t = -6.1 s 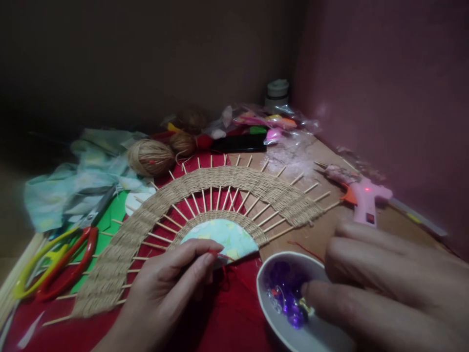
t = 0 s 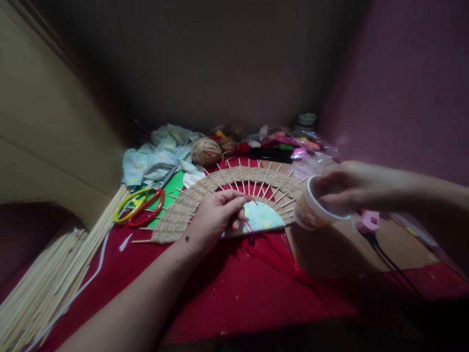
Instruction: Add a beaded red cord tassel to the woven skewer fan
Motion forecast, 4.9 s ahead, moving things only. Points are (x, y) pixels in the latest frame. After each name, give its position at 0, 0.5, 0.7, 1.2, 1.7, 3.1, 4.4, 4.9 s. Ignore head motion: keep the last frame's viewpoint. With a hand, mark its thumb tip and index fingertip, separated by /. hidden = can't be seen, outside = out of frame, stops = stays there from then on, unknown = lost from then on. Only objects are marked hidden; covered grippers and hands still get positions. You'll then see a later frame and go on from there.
left hand: (251, 198)/(252, 203) (249, 197)/(251, 203) (249, 195)/(250, 202) (244, 186)/(244, 195) (248, 192)/(251, 201) (252, 200)/(256, 206) (254, 201)/(258, 210) (256, 201)/(260, 210)

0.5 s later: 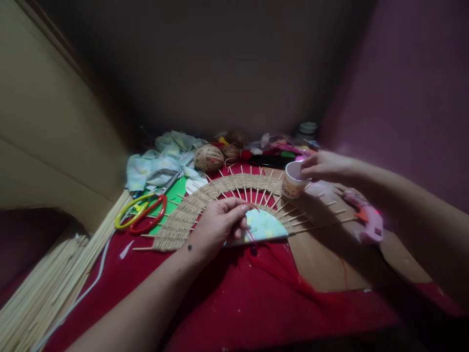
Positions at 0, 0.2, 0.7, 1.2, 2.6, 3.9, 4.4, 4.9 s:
left hand: (252, 206)/(254, 212) (252, 203)/(252, 211) (247, 195)/(247, 203) (251, 201)/(254, 209) (255, 209)/(259, 215) (258, 210)/(261, 219) stops
right hand: (300, 174)/(298, 181) (304, 170)/(303, 174) (277, 200)/(278, 208) (274, 204)/(272, 206) (299, 178)/(298, 182) (279, 166)/(284, 169) (276, 163)/(281, 172) (288, 185)/(289, 185)

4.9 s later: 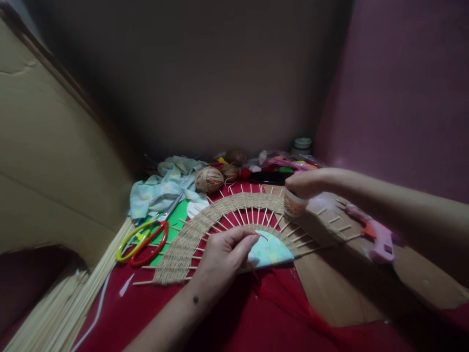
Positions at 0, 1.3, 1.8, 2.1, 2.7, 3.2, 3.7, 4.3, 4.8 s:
paper cup of beads: (295, 201) (301, 208) (297, 239) (295, 238) (298, 232) (295, 238) (290, 245) (293, 251) (286, 242)
beaded red cord: (255, 274) (255, 274) (257, 276) (258, 276) (257, 270) (258, 273) (261, 280) (258, 294) hidden
left hand: (262, 237)/(266, 243) (260, 234)/(264, 240) (253, 228)/(254, 241) (254, 228)/(258, 244) (252, 226)/(252, 227) (257, 231)/(254, 214) (264, 244)/(263, 222) (268, 257)/(277, 236) (262, 251)/(270, 230)
right hand: (290, 203)/(291, 202) (315, 220)/(304, 221) (320, 269)/(299, 254) (314, 269)/(298, 256) (311, 259)/(297, 249) (314, 256)/(297, 249) (310, 266)/(291, 257) (311, 269)/(291, 261) (305, 258)/(288, 252)

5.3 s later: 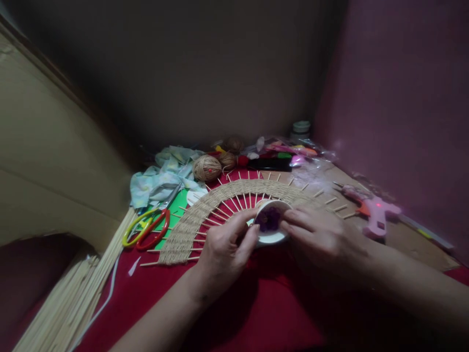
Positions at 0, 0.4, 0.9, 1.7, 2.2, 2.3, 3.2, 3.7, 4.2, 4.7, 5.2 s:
paper cup of beads: (272, 221) (270, 224) (269, 227) (276, 225) (274, 222) (273, 221) (273, 217) (272, 216) (277, 202) (297, 181) (301, 180)
beaded red cord: hidden hidden hidden hidden hidden hidden hidden hidden (260, 250) (253, 242) (255, 242)
left hand: (255, 229)/(262, 214) (256, 228)/(262, 214) (256, 225)/(261, 214) (266, 226)/(270, 227) (264, 224)/(268, 228) (263, 223)/(266, 228) (262, 216)/(263, 223) (260, 214)/(261, 221) (258, 199)/(255, 199) (255, 203)/(252, 203) (254, 205)/(253, 205)
right hand: (291, 233)/(280, 235) (285, 229)/(272, 230) (291, 228)/(279, 203) (287, 221)/(284, 225) (287, 221)/(280, 222) (285, 222)/(278, 223) (279, 211)/(274, 214) (278, 221)/(273, 223) (294, 206)/(294, 213) (303, 183)/(305, 185) (317, 166)/(318, 172)

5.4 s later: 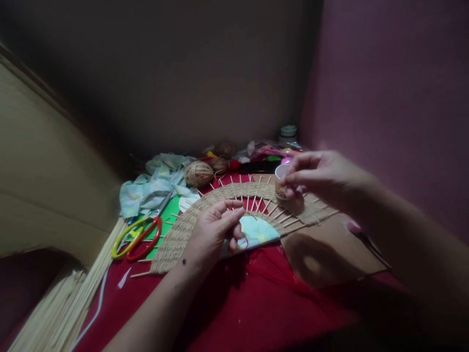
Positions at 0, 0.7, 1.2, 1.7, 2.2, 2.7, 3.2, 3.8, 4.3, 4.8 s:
left hand: (245, 208)/(244, 207) (240, 209)/(240, 207) (241, 210)/(241, 209) (228, 209)/(226, 206) (248, 227)/(254, 232) (246, 219)/(247, 226) (249, 220)/(248, 227) stops
right hand: (284, 181)/(288, 181) (250, 226)/(243, 223) (246, 225)/(251, 228) (252, 228)/(259, 230) (252, 230)/(258, 234) (256, 215)/(254, 216) (258, 216)/(258, 213) (257, 213)/(260, 211) (260, 216)/(260, 213) (260, 217)/(260, 214)

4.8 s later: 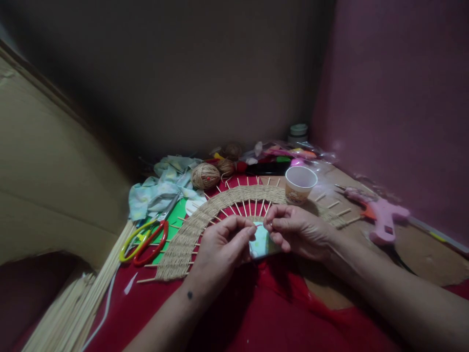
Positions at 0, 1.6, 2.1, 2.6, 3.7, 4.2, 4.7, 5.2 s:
beaded red cord: (253, 260) hidden hidden (270, 278) (262, 287) stops
right hand: (269, 225)/(270, 221) (268, 216)/(267, 215) (269, 214)/(267, 216) (267, 216)/(266, 220) (260, 228)/(261, 236) stops

